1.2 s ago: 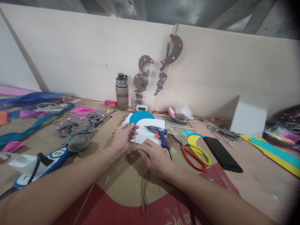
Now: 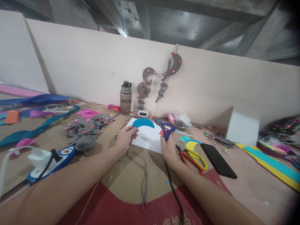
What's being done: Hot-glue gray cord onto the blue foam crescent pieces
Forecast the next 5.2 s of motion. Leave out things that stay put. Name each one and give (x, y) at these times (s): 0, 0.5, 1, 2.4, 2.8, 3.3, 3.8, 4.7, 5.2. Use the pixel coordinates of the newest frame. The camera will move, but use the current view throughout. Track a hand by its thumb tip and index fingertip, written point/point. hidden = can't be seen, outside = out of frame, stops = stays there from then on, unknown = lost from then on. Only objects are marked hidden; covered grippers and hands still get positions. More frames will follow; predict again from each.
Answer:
blue foam crescent: (143, 122) (142, 122) (144, 123) (146, 125) (147, 126) (145, 125) (143, 123) (149, 121) (156, 129)
gray cord: (145, 175) (145, 174) (144, 174) (145, 178) (146, 179) (145, 179) (146, 179) (144, 177) (146, 183)
dark blue hot glue gun: (165, 128) (167, 128) (168, 127) (154, 134) (154, 135) (154, 135) (154, 135) (157, 135) (165, 136)
left hand: (138, 128)/(137, 130) (138, 128)/(137, 130) (139, 128)/(138, 131) (141, 131)/(141, 133) (140, 133)/(141, 134) (140, 132)/(140, 134) (139, 129)/(139, 131) (142, 128)/(142, 128) (146, 133)/(146, 133)

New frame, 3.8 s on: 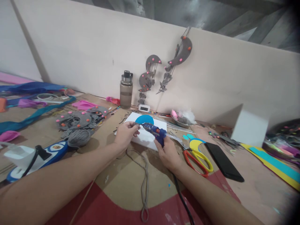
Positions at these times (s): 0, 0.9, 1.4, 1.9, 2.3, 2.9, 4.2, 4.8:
blue foam crescent: (145, 119) (152, 117) (160, 126) (160, 126) (161, 128) (162, 128) (147, 121) (147, 121)
gray cord: (146, 180) (145, 179) (147, 188) (146, 187) stops
dark blue hot glue gun: (157, 132) (160, 132) (170, 134) stops
left hand: (140, 125)/(139, 127) (144, 124)/(144, 124) (148, 130)/(148, 129) (152, 132)/(151, 132) (152, 133)/(152, 135) (151, 133)/(154, 136) (154, 137)/(151, 137) (152, 134)/(152, 137)
right hand: (156, 140)/(155, 135) (162, 132)/(166, 134) (152, 135)/(155, 134) unknown

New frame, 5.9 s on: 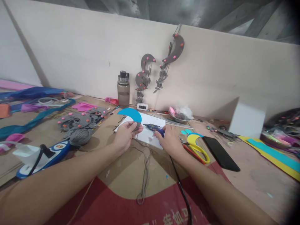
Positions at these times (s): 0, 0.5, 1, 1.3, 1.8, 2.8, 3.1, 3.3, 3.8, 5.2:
blue foam crescent: (131, 113) (131, 112) (132, 113) (132, 114) (133, 113) (128, 112) (129, 112) (134, 112) (138, 114) (142, 117)
dark blue hot glue gun: (157, 129) (160, 125) (163, 121) (158, 121) (154, 125) (155, 125) (160, 124) (161, 125) (158, 128) (160, 128)
left hand: (138, 123)/(137, 124) (139, 124)/(138, 123) (139, 124)/(139, 125) (139, 125)/(139, 125) (140, 125)/(138, 126) (137, 123)/(135, 123) (138, 123)/(137, 123) (141, 124)/(141, 124) (142, 127)/(141, 126) (147, 131)/(145, 131)

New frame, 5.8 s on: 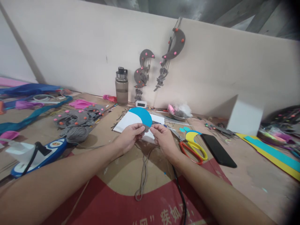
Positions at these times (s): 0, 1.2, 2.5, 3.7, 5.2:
blue foam crescent: (142, 114) (150, 117) (156, 122) (150, 118) (150, 120)
gray cord: (144, 170) (143, 172) (144, 171) (147, 173) (134, 162)
right hand: (151, 128)/(150, 129) (148, 133)/(149, 133) (151, 133)/(149, 134) (142, 146)/(137, 145) (138, 153)/(134, 152)

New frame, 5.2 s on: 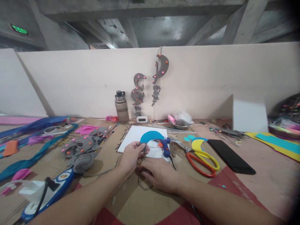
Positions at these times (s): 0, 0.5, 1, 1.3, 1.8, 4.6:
blue foam crescent: (152, 136) (151, 135) (151, 135) (151, 135) (152, 135) (143, 132)
gray cord: (142, 184) (140, 182) (140, 181) (140, 181) (139, 181) (150, 177)
left hand: (146, 144)/(145, 146) (147, 144)/(145, 146) (146, 144)/(145, 146) (146, 144)/(145, 146) (146, 144)/(145, 146) (140, 139)/(140, 142)

